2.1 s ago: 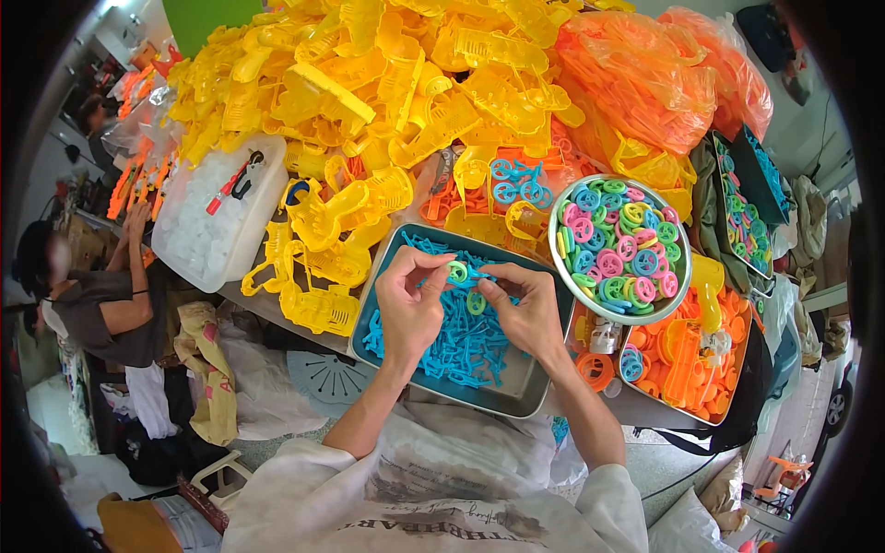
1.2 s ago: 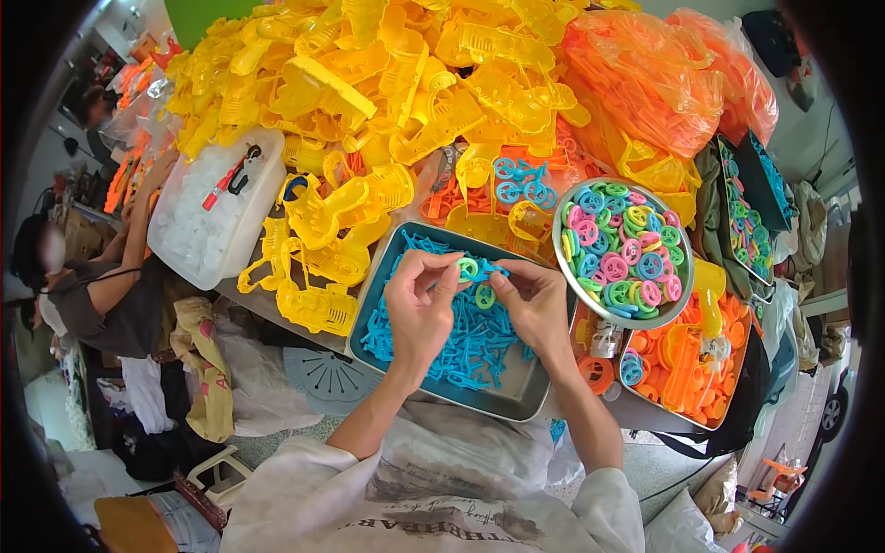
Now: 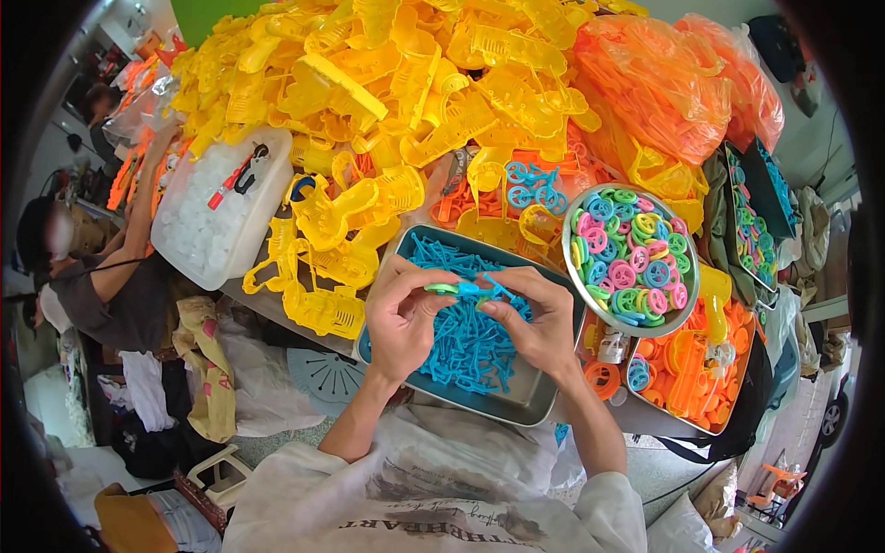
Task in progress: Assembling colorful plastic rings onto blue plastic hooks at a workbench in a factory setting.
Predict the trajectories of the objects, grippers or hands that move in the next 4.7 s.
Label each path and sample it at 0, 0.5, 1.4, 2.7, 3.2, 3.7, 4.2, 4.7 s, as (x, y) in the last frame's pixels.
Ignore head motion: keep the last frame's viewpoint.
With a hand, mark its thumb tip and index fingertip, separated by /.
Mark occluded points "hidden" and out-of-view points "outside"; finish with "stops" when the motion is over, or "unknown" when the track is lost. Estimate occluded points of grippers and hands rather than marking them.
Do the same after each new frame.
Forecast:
blue toy bicycle with green wheels: (467, 290) (490, 245) (526, 176) stops
blue plastic toy frame piece: hidden hidden hidden (511, 269) (640, 337) (634, 328) (634, 346) (623, 331)
left hand: (454, 292)/(452, 277) (476, 235)/(474, 222) (437, 277)/(442, 265) (437, 356)/(454, 351) (479, 347)/(495, 332) (466, 345)/(478, 326) (477, 330)/(484, 303) (472, 332)/(488, 312)
right hand: (482, 308)/(485, 276) (490, 291)/(501, 253) (529, 268)/(499, 269) (520, 277)/(504, 256) (610, 324)/(632, 301) (615, 322)/(640, 305) (610, 333)/(639, 315) (609, 329)/(628, 302)

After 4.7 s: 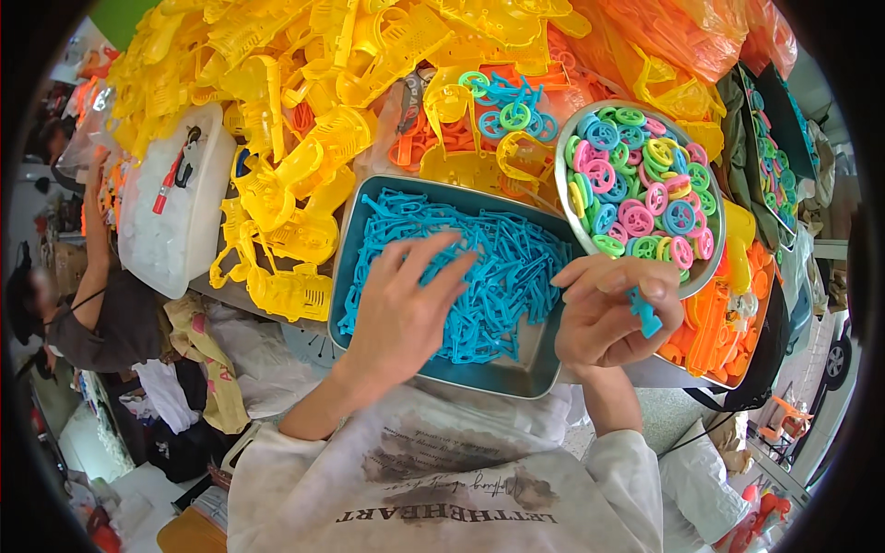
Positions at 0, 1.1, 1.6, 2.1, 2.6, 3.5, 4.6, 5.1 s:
blue plastic toy frame piece: (644, 312) (465, 235) (462, 235) (469, 249) (470, 252) (479, 258) (476, 208) (480, 212)
left hand: (456, 296)/(472, 270) (412, 240)/(412, 218) (437, 240)/(440, 219) (449, 249)/(455, 225) (451, 251)/(457, 240) (465, 265)/(470, 267) (402, 231)/(407, 218) (401, 232)/(414, 215)
right hand: (626, 308)/(652, 275) (479, 228)/(470, 222) (466, 257)/(466, 238) (469, 277)/(476, 261) (466, 276)/(476, 265) (487, 276)/(496, 272) (475, 223)/(473, 201) (477, 223)/(476, 208)

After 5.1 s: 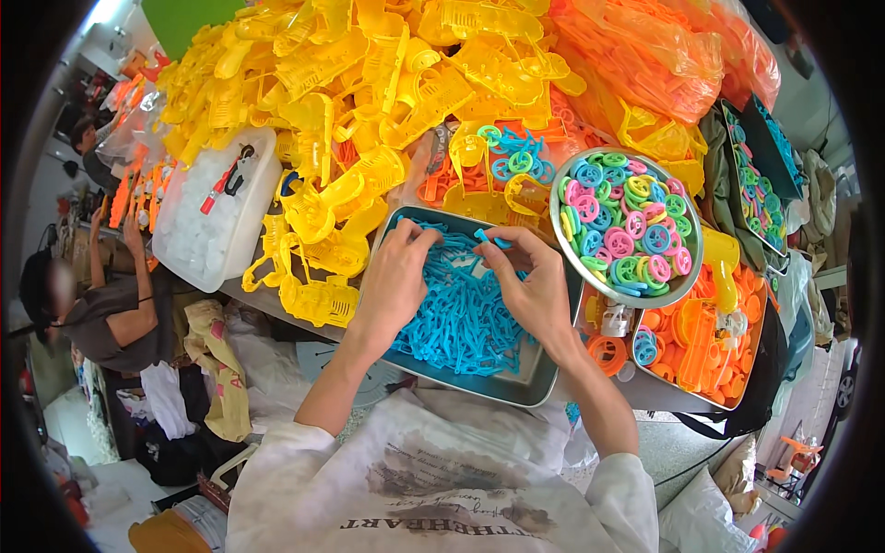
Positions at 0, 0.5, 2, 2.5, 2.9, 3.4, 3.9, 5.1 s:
blue plastic toy frame piece: (491, 241) (507, 235) (529, 238) (511, 240) (498, 252) (497, 259) (494, 266) (509, 250)
small blue plastic fork piece: hidden hidden hidden (465, 243) (476, 251) (477, 253) (481, 257) hidden
left hand: (423, 258)/(435, 244) (432, 258)/(441, 247) (476, 262)/(490, 247) (460, 257)/(459, 243) (463, 267)/(466, 252) (463, 267)/(464, 247) (469, 267)/(470, 247) (504, 370)/(520, 351)
right hand: (488, 249)/(487, 238) (502, 241)/(502, 235) (529, 243)/(533, 231) (506, 244)/(507, 241) (486, 251)/(484, 255) (485, 258)/(487, 263) (477, 268)/(484, 277) (488, 255)/(481, 258)

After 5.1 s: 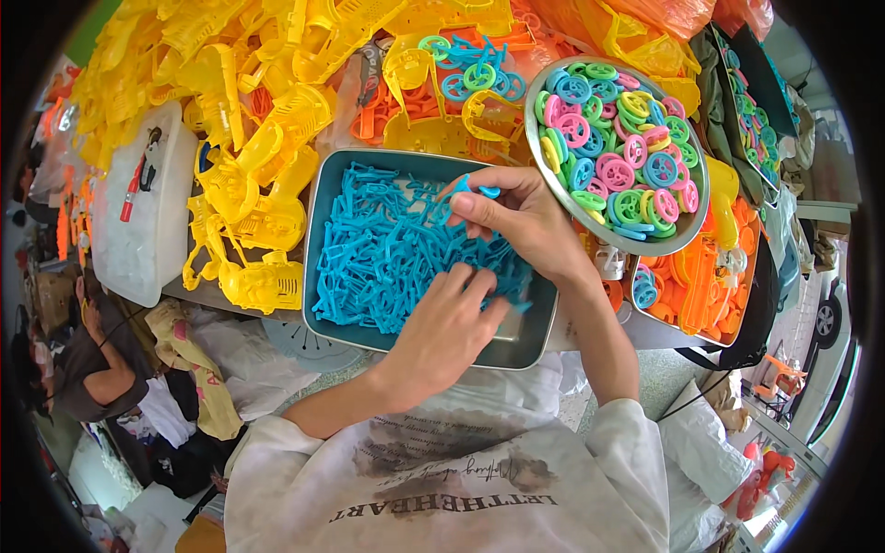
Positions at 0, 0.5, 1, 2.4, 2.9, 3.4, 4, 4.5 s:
blue plastic toy frame piece: (477, 189) (488, 197) (477, 194) (452, 218) (452, 216) (453, 215) (451, 222) (421, 211)
left hand: (486, 325)/(502, 302) (483, 308)/(510, 292) (501, 283)/(508, 265) (417, 214)/(421, 202) (417, 214)/(419, 199) (420, 214)/(420, 199) (430, 247)/(435, 209) (428, 236)/(420, 187)
right hand: (451, 201)/(441, 203) (501, 186)/(470, 199) (482, 185)/(458, 195) (429, 237)/(433, 216) (436, 232)/(436, 214) (437, 229)/(440, 211) (438, 238)/(439, 217) (442, 211)/(441, 192)

